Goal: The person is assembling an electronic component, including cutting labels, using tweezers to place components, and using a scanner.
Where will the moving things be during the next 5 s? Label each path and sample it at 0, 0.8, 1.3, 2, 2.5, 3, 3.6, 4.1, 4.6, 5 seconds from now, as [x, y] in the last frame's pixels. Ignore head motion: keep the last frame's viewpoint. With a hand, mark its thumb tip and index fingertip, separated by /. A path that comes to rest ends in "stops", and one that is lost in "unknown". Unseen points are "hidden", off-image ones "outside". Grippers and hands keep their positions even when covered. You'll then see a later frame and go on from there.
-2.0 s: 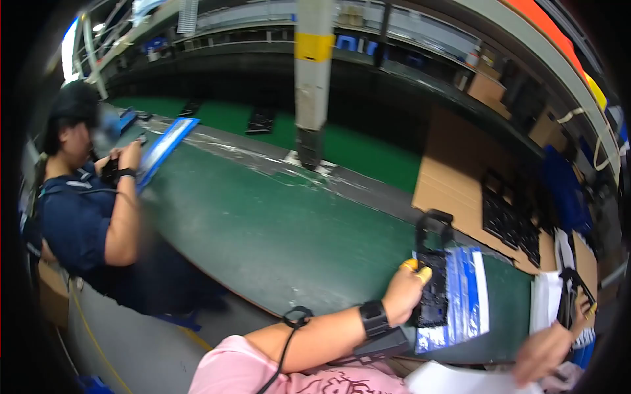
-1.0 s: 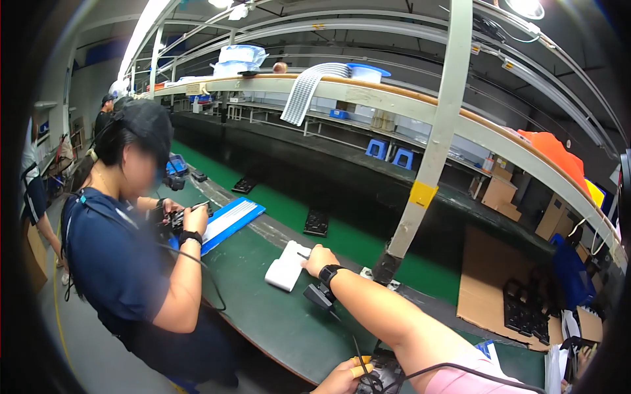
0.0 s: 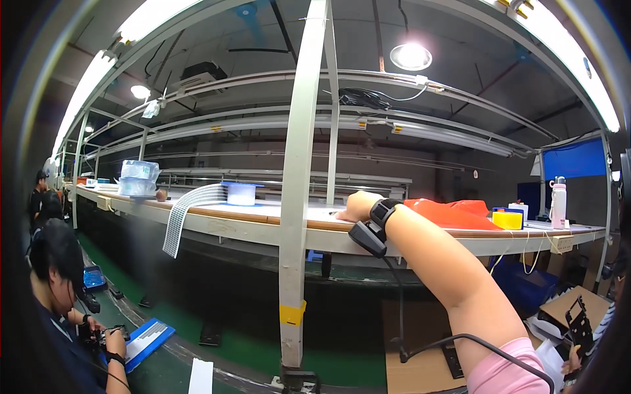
black plastic housing: [299, 384] outside outside stops
metal tweezers: hidden hidden hidden [348, 262] [379, 393] hidden hidden hidden hidden hidden
left hand: outside outside outside outside [155, 298]/[158, 290] [145, 208]/[147, 203] outside unknown
right hand: [335, 216]/[355, 215] [346, 239]/[346, 236] [357, 237]/[356, 230] [367, 244]/[365, 217] outside outside [157, 383]/[157, 374] unknown

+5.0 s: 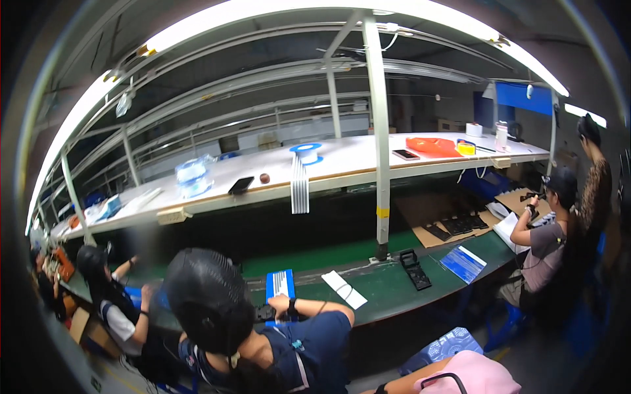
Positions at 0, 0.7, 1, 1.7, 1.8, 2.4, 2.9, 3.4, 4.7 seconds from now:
left hand: outside outside outside [96, 318]/[96, 315] [105, 296]/[105, 293] [96, 279]/[95, 279] [105, 281]/[104, 281] [116, 283]/[115, 281] outside
right hand: outside outside outside [118, 287]/[118, 285] [110, 257]/[110, 256] [120, 186]/[121, 184] [130, 201]/[131, 199] [127, 194]/[130, 189] unknown

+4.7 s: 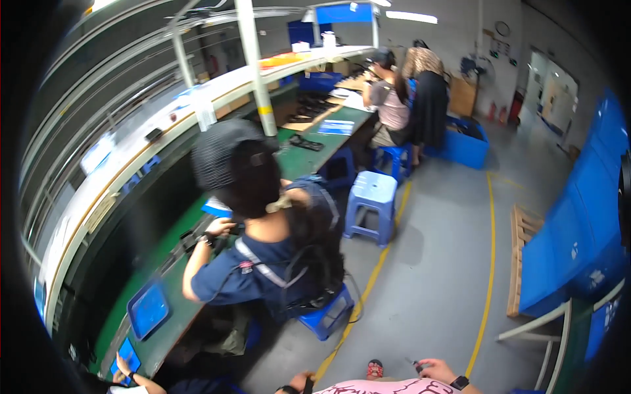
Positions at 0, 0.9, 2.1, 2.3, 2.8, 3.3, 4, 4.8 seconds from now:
black-handled scissors: [418, 366] [455, 189] [330, 121] [326, 120] [315, 117] [304, 116] [273, 98] [264, 96]
strip of black labels: [205, 116] [205, 116] [205, 116] [196, 128] [205, 116] [215, 103] [261, 125] [265, 123]
blue label reel: [185, 95] [185, 95] [185, 95] [185, 95] [185, 95] [226, 72] [224, 76] [215, 81]
left hand: [315, 378]/[315, 375] [402, 188]/[399, 188] [199, 99]/[192, 98] [185, 95]/[173, 102] [188, 99]/[183, 102] [224, 84]/[220, 86] [255, 105]/[253, 106] [260, 105]/[258, 105]
right hand: [421, 373]/[416, 367] [461, 187]/[456, 187] [336, 111]/[333, 108] [327, 111]/[326, 109] [321, 107]/[322, 106] [310, 112]/[304, 110] [282, 90]/[271, 97] [268, 90]/[263, 96]

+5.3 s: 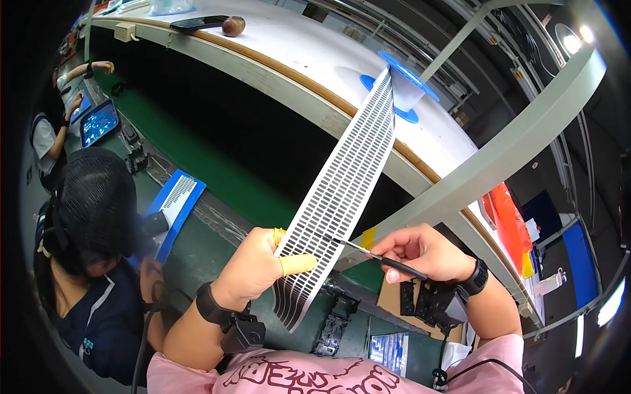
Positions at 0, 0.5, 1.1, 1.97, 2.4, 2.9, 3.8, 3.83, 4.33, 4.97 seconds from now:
black-handled scissors: [377, 257] [368, 255] [356, 251] [311, 239] [315, 241] [442, 185] [345, 65] [345, 65] hidden hidden
strip of black labels: [302, 278] [309, 269] [309, 268] [293, 270] [287, 278] [271, 225] [243, 330] [248, 340] [352, 328] [384, 367]
left hand: [314, 261]/[322, 250] [317, 266]/[323, 253] [316, 267]/[322, 254] [303, 265]/[307, 250] [299, 275]/[303, 262] [291, 211]/[294, 200] [240, 326]/[247, 319] [244, 325]/[254, 319] [369, 300]/[373, 298] [390, 343]/[390, 335]
right hand: [386, 278]/[371, 257] [383, 279]/[370, 260] [369, 274]/[358, 255] [323, 258]/[322, 248] [326, 263]/[326, 248] [423, 215]/[425, 197] [275, 130]/[281, 119] [292, 190]/[289, 161] [357, 364]/[347, 351] outside/[403, 380]

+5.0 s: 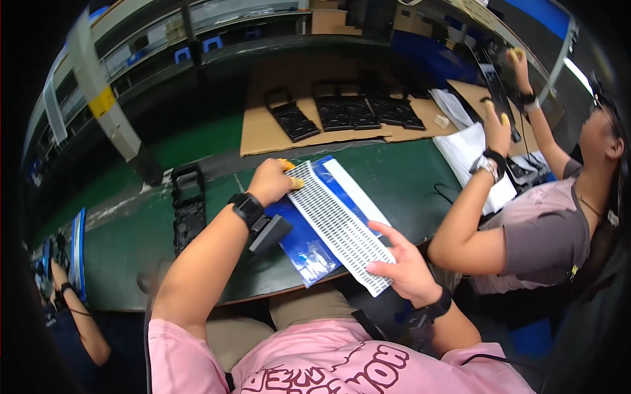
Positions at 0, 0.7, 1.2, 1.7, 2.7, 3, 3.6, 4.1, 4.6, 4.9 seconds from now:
black plastic housing: [188, 212] [188, 212] [188, 212] [188, 212] [183, 223] [215, 188] [242, 176] [244, 179] [249, 182] [249, 183]
metal tweezers: [240, 184] [240, 184] [240, 184] [240, 184] [354, 180] [351, 180] [352, 179] [343, 176] [351, 174] [353, 174]
strip of black labels: [338, 229] [325, 232] [335, 238] [318, 239] [313, 225] stops
blue taped board: [323, 222] [323, 222] [313, 216] [308, 228] [308, 221] stops
left hand: [299, 184]/[293, 174] [278, 182]/[268, 157] [317, 284]/[309, 257] [289, 289]/[287, 262] [163, 238]/[160, 229] [192, 197]/[195, 182] [227, 189]/[226, 177] [230, 192]/[227, 181] [232, 191]/[231, 184] [220, 188]/[229, 185]
right hand: [370, 267]/[370, 227] [379, 267]/[375, 234] [276, 217]/[272, 181] [263, 187]/[267, 159] [339, 189]/[335, 187] [336, 185]/[335, 183] [330, 185]/[322, 182] [326, 177]/[320, 178] [335, 177]/[341, 177] [334, 178]/[339, 177]

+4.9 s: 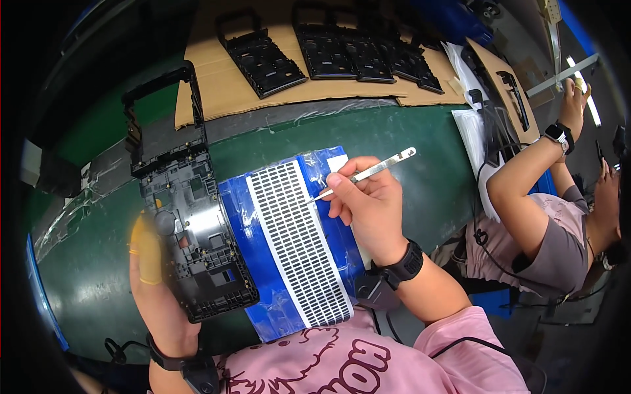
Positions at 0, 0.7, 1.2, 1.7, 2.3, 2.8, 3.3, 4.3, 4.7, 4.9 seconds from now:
black plastic housing: [187, 205] [196, 220] [202, 230] [198, 229] [199, 229] hidden hidden hidden [121, 99] hidden
metal tweezers: [365, 173] [330, 216] [263, 234] [265, 230] [268, 229] [266, 230] [266, 230] [455, 225] [379, 193] [360, 168]
black plastic housing: [261, 56] [261, 56] [261, 56] [261, 56] [261, 56] [261, 56] [261, 56] [261, 56] [236, 54] [194, 76]
left hand: [143, 233]/[156, 207] [157, 242]/[164, 209] [170, 257]/[174, 220] stops
right hand: [334, 177]/[340, 173] [304, 224]/[307, 199] [236, 244]/[240, 213] [239, 235]/[245, 209] [245, 233]/[248, 208] [243, 233]/[247, 209] [242, 234]/[245, 209] [445, 216]/[440, 207] [352, 196]/[345, 189] [332, 174]/[335, 171]

